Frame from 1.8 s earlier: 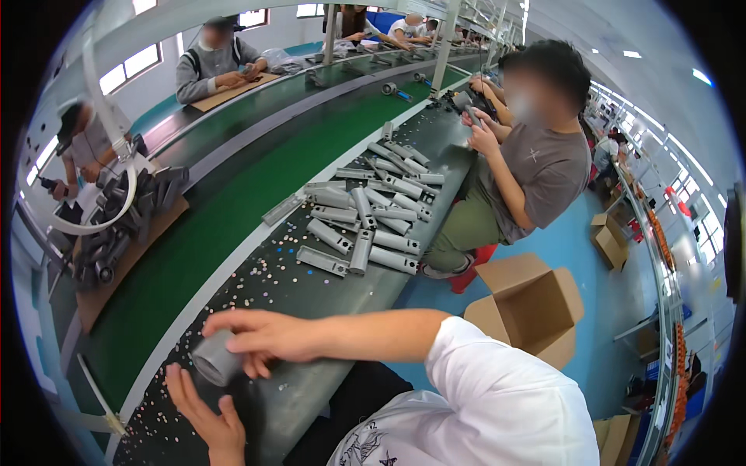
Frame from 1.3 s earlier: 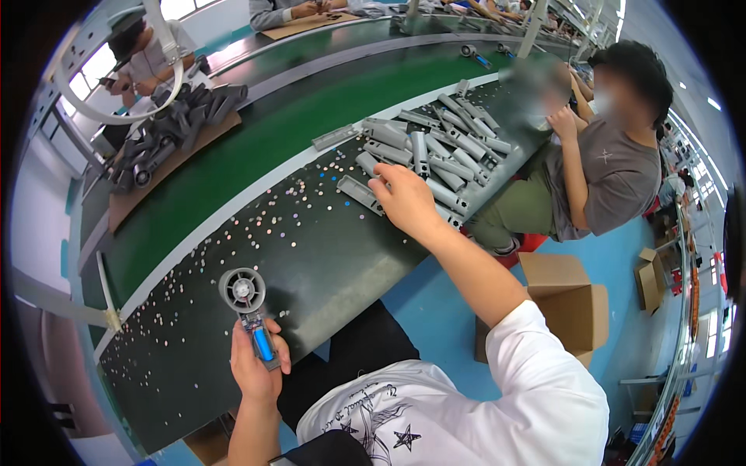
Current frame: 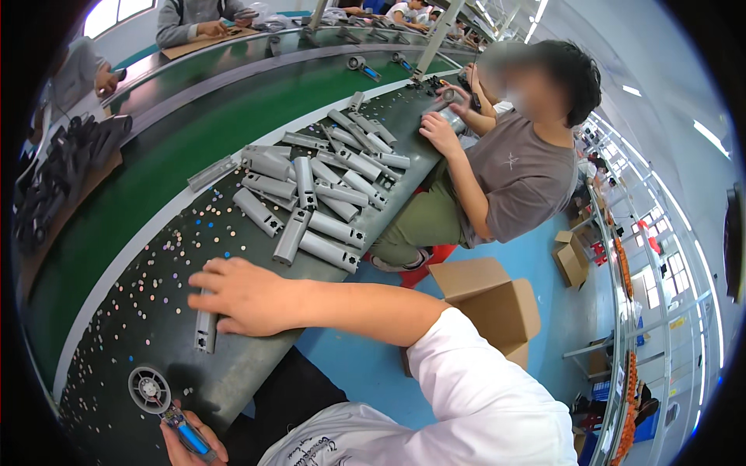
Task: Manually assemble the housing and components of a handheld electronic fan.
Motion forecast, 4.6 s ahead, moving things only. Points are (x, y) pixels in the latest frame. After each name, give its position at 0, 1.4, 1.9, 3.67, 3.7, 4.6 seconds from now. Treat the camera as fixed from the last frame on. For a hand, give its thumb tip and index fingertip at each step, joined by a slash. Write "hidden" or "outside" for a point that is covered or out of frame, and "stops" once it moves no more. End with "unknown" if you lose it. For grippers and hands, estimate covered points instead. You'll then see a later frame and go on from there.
gray handheld fan body: (170, 412) (180, 421) (178, 425) (195, 441) (195, 442) (171, 403)
gray fan handle cover: (206, 324) (190, 451) (191, 453) (207, 456) (207, 457) (189, 434)
left hand: (164, 424)/(180, 408) (186, 439)/(176, 405) (192, 441)/(177, 411) (226, 459)/(134, 434) (227, 458)/(137, 434) (189, 428)/(118, 380)
right hand: (218, 314)/(203, 294) (233, 431)/(205, 423) (227, 434)/(200, 424) (259, 448)/(234, 420) (258, 447)/(233, 421) (223, 399)/(210, 415)

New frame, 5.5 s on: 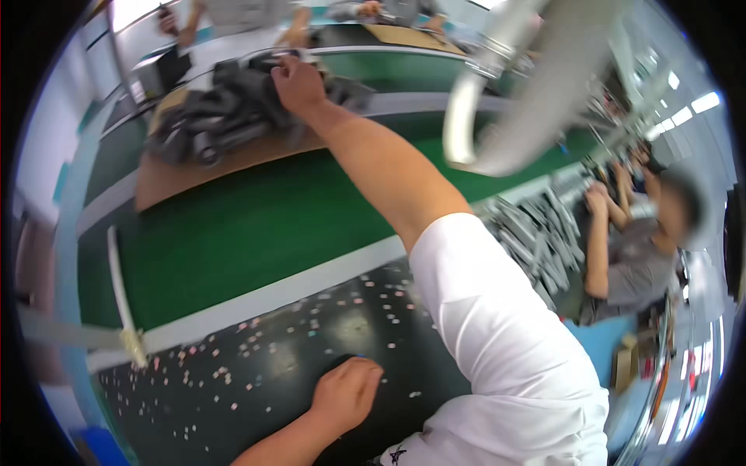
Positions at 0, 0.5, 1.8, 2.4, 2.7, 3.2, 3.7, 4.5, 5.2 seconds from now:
gray handheld fan with closed handle: (467, 158) (449, 140) hidden hidden hidden hidden hidden hidden hidden
gray handheld fan body: hidden (533, 143) (533, 143) (531, 145) (526, 144) (527, 142) (383, 426) (391, 435) (395, 455)
left hand: (360, 379)/(361, 379) (347, 366)/(352, 372) (345, 364)/(344, 373) (359, 382)/(363, 376) (353, 383)/(357, 377) (370, 366)/(367, 359) (360, 433)/(394, 403) (374, 432)/(393, 413) (371, 455)/(400, 428)
right hand: (251, 83)/(257, 78) (465, 154)/(468, 153) (530, 164)/(529, 158) (536, 164)/(538, 154) (530, 163)/(527, 158) (538, 171)/(532, 166) (427, 431)/(424, 429) (405, 427)/(405, 428) (416, 448)/(407, 441)

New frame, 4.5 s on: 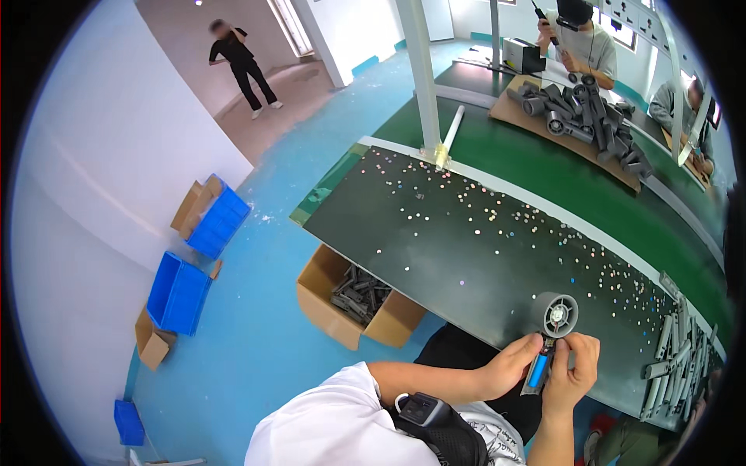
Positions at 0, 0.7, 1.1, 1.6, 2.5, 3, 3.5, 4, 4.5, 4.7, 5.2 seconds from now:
gray handheld fan body: (548, 341) (550, 340) (551, 345) (550, 352) (551, 335) (560, 326) (575, 317) (582, 276) (581, 270) (597, 296) (582, 335)
gray fan handle cover: (664, 337) (664, 337) (664, 337) (664, 337) (664, 337) (664, 337) (611, 321) (593, 325) (602, 339) (619, 331) (586, 365)
left hand: (535, 337)/(552, 344) (531, 331)/(559, 342) (531, 336)/(559, 348) (530, 341)/(553, 358) (536, 331)/(562, 332) (554, 360)/(565, 321) (570, 349)/(570, 303) (573, 317)/(565, 289) (569, 317)/(556, 292) (593, 333)/(577, 294) (576, 370)/(588, 326)
right hand: (562, 344)/(564, 341) (554, 361)/(564, 342) (550, 371)/(561, 347) (548, 371)/(557, 349) (532, 394)/(542, 378) (635, 366)/(640, 361) (611, 344)/(617, 330) (567, 367)/(578, 343) (591, 367)/(605, 343) (609, 363)/(626, 343) (580, 394)/(596, 373)

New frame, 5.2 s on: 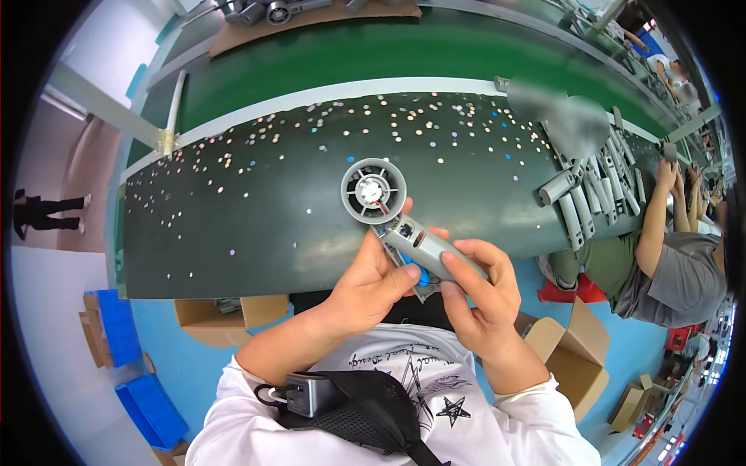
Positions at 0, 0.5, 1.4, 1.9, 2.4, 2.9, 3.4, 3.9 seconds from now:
gray handheld fan body: (390, 226) (371, 243) (371, 256) (368, 241) (384, 268) (422, 240) (458, 252) (461, 233)
gray fan handle cover: (431, 252) (412, 268) (399, 283) (400, 274) (415, 295) (442, 272) (453, 285) hidden
left hand: (417, 268)/(405, 202) (399, 287)/(390, 216) (399, 310)/(399, 223) (378, 276)/(364, 212) (399, 301)/(335, 221) (419, 290)/(367, 170) (447, 259)/(499, 199) (456, 282)/(495, 271)
right hand: (450, 286)/(448, 260) (436, 298)/(428, 274) (414, 313)/(406, 294) (411, 312)/(415, 271) (419, 315)/(433, 286) (465, 278)/(436, 260) (443, 281)/(432, 247) (424, 221)/(413, 193)

